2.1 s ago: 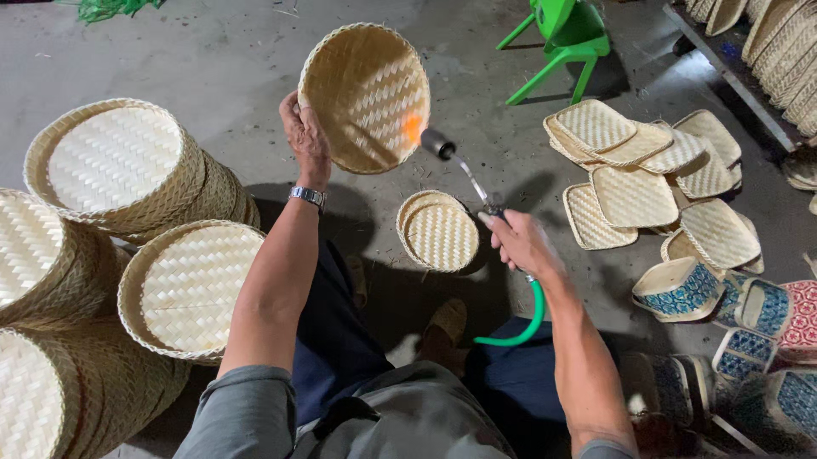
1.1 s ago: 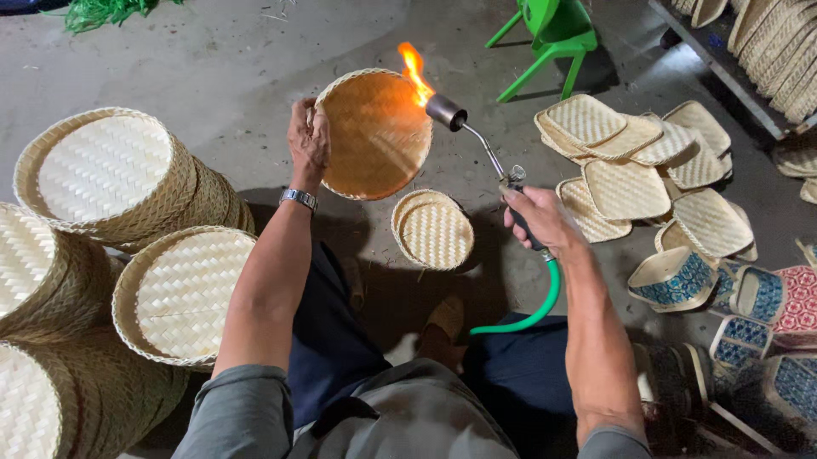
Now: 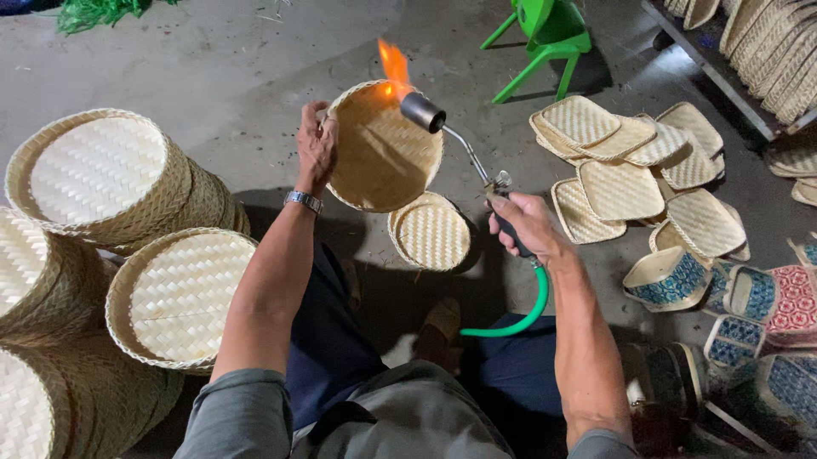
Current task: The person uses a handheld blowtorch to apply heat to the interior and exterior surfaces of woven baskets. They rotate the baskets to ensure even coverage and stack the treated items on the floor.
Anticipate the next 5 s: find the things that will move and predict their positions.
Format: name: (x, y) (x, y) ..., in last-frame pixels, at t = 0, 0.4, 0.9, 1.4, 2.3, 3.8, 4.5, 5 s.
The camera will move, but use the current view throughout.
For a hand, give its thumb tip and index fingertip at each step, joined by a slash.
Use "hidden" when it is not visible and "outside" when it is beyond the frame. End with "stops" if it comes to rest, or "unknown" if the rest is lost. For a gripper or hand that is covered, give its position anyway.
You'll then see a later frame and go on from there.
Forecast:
blowtorch with green hose: (485, 180) (515, 205) (537, 217) (487, 216) (478, 224) (509, 202) (465, 233) (472, 242)
round woven bamboo basket: (384, 145) (384, 182) (373, 190) (405, 169) (395, 126) (388, 109) (383, 97) (378, 95)
left hand: (331, 115)/(325, 104) (363, 157)/(368, 143) (375, 196)/(376, 190) (367, 138)/(373, 150) (334, 124)/(339, 125) (317, 121)/(325, 117) (315, 116)/(325, 113) (312, 117)/(322, 111)
right hand: (496, 198)/(499, 222) (520, 228)/(518, 243) (540, 240)/(535, 252) (487, 238)/(490, 260) (479, 250)/(482, 273) (510, 222)/(506, 238) (475, 263)/(478, 282) (480, 274)/(480, 290)

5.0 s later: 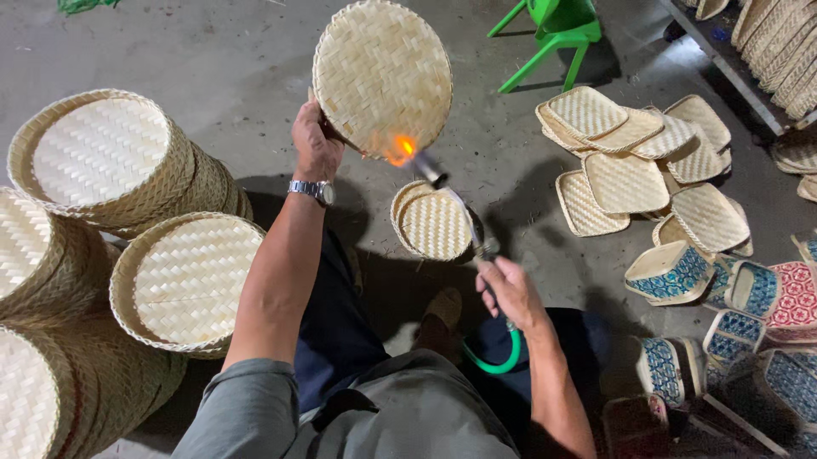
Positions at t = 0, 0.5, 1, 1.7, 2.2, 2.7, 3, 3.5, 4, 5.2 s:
blowtorch with green hose: (474, 232) (510, 185) (463, 208) (493, 175) (489, 203) (468, 228) (467, 195) (470, 199) (453, 224) (503, 189)
round woven bamboo basket: (382, 80) (415, 124) (393, 120) (384, 137) (396, 126) (361, 134) (365, 169) (363, 155) (366, 145) (189, 123)
left hand: (314, 101)/(325, 95) (355, 106)/(362, 106) (349, 109)/(354, 101) (344, 109)/(355, 122) (364, 113)/(371, 107) (346, 108)/(351, 106) (329, 109)/(363, 123) (316, 110)/(367, 125) (350, 120)/(355, 118) (251, 160)/(237, 144)
right hand: (481, 264)/(480, 280) (514, 210)/(509, 225) (477, 238)/(486, 262) (494, 192)/(503, 219) (497, 230)/(498, 249) (480, 254)/(490, 276) (476, 217)/(480, 240) (480, 218)/(484, 240) (471, 246)/(474, 266) (508, 218)/(501, 224)

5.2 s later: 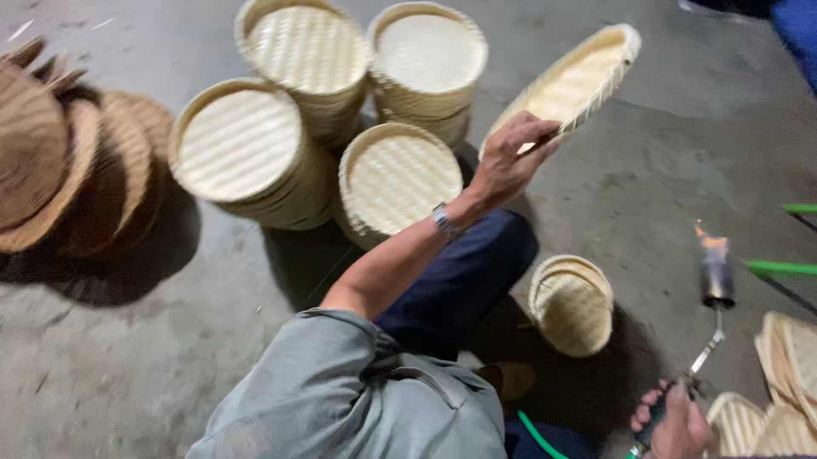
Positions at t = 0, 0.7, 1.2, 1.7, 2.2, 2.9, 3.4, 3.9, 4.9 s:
blowtorch with green hose: (702, 357) (692, 320) hidden hidden hidden (751, 388) (740, 370) (702, 372) (651, 356)
round woven bamboo basket: (564, 92) (241, 132) (236, 136) (239, 153) stops
round woven bamboo basket: (573, 312) (573, 312) (573, 312) (573, 312) (573, 312) (571, 318) (550, 316) (619, 243) (678, 165)
left hand: (552, 146)/(555, 128) (294, 176)/(292, 171) (315, 172)/(292, 147) (611, 226)/(638, 189) (573, 302)/(584, 286) (545, 311)/(525, 300) (523, 305)/(517, 301) (567, 246)/(562, 240) (606, 155)/(600, 149)
right hand: (679, 384)/(663, 380) (671, 329)/(663, 338) unknown

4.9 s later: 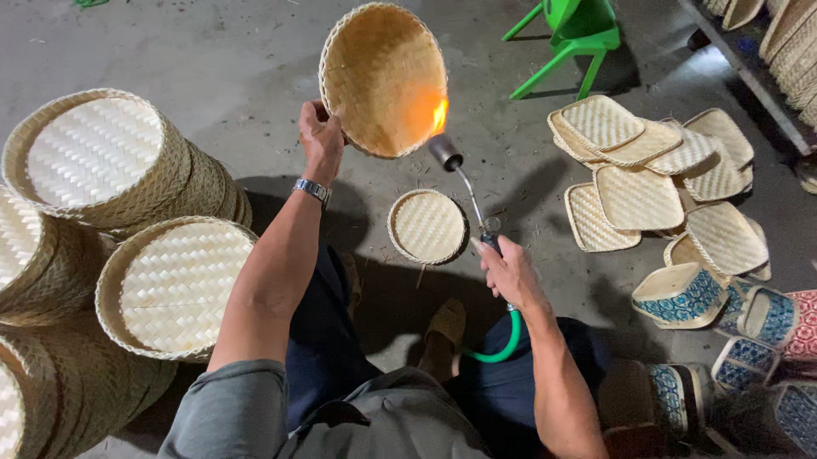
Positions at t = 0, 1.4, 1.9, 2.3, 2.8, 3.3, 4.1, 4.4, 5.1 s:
blowtorch with green hose: (480, 219) (507, 187) (506, 179) (502, 176) (493, 172) (481, 180) (464, 175) (533, 160) (522, 167)
round woven bamboo basket: (383, 80) (393, 109) (397, 122) (396, 131) (391, 140) (401, 137) (410, 107) (448, 111) (436, 207)
left hand: (338, 109)/(331, 107) (339, 116)/(333, 109) (341, 119)/(338, 109) (345, 124)/(344, 113) (352, 127)/(353, 112) (365, 128)/(360, 122) (365, 128)/(358, 125) (393, 151)/(387, 145) (410, 153)/(416, 143)
right hand: (478, 246)/(487, 261) (504, 212)/(514, 232) (503, 202)/(511, 221) (501, 201)/(507, 220) (490, 196)/(499, 216) (477, 206)/(483, 223) (457, 205)/(462, 223) (503, 177)/(503, 190) (500, 206)/(513, 209)

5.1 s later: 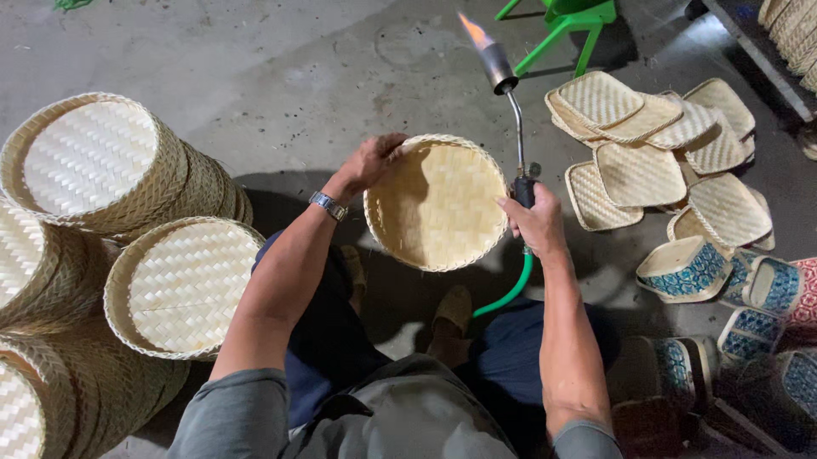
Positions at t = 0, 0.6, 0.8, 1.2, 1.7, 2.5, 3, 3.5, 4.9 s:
blowtorch with green hose: (521, 158) (460, 202) (470, 217) (473, 218) (490, 194) (498, 182) (456, 172) (481, 192) (470, 203)
round woven bamboo basket: (437, 203) (410, 107) (389, 80) (373, 72) (374, 76) (384, 86) (410, 105) (404, 115) (398, 154)
left hand: (407, 148)/(412, 137) (351, 104)/(354, 101) (329, 94)/(329, 86) (311, 94)/(311, 87) (314, 93)/(311, 86) (323, 94)/(318, 84) (345, 105)/(338, 89) (351, 116)/(352, 96) (362, 128)/(365, 132)
right hand: (499, 198)/(513, 201) (466, 239)/(473, 263) (475, 249)/(476, 264) (481, 254)/(476, 263) (490, 223)/(494, 240) (494, 206)/(501, 231) (460, 201)/(467, 225) (485, 220)/(483, 233) (470, 229)/(475, 249)

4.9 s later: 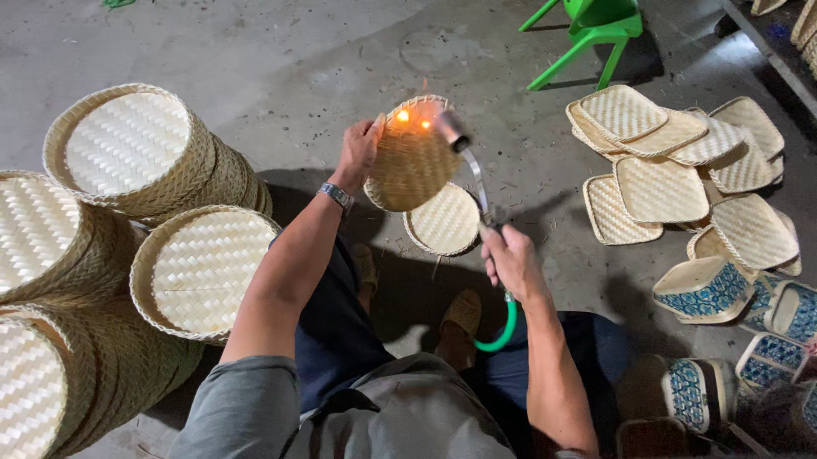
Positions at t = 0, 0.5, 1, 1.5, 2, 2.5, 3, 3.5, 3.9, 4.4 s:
blowtorch with green hose: (484, 204) (477, 210) (499, 198) (474, 209) (487, 214) (484, 227) (510, 211) (525, 211) (543, 199) (543, 193)
round woven bamboo basket: (414, 153) (419, 135) (421, 126) (414, 93) (381, 70) (380, 67) (390, 71) (403, 82) (410, 103) (418, 125)
left hand: (379, 126)/(383, 129) (378, 116)/(385, 121) (374, 114)/(382, 114) (356, 99)/(368, 92) (316, 93)/(328, 75) (313, 91)/(323, 73) (319, 91)/(329, 76) (329, 87)/(342, 75) (340, 90)/(354, 87) (361, 101)/(373, 100)
right hand: (483, 229)/(487, 250) (484, 237)/(490, 259) (502, 227)/(500, 240) (482, 234)/(480, 249) (492, 243)/(493, 260) (489, 253)/(499, 276) (509, 239)/(510, 255) (530, 238)/(525, 247) (548, 227)/(540, 237) (546, 220)/(537, 229)

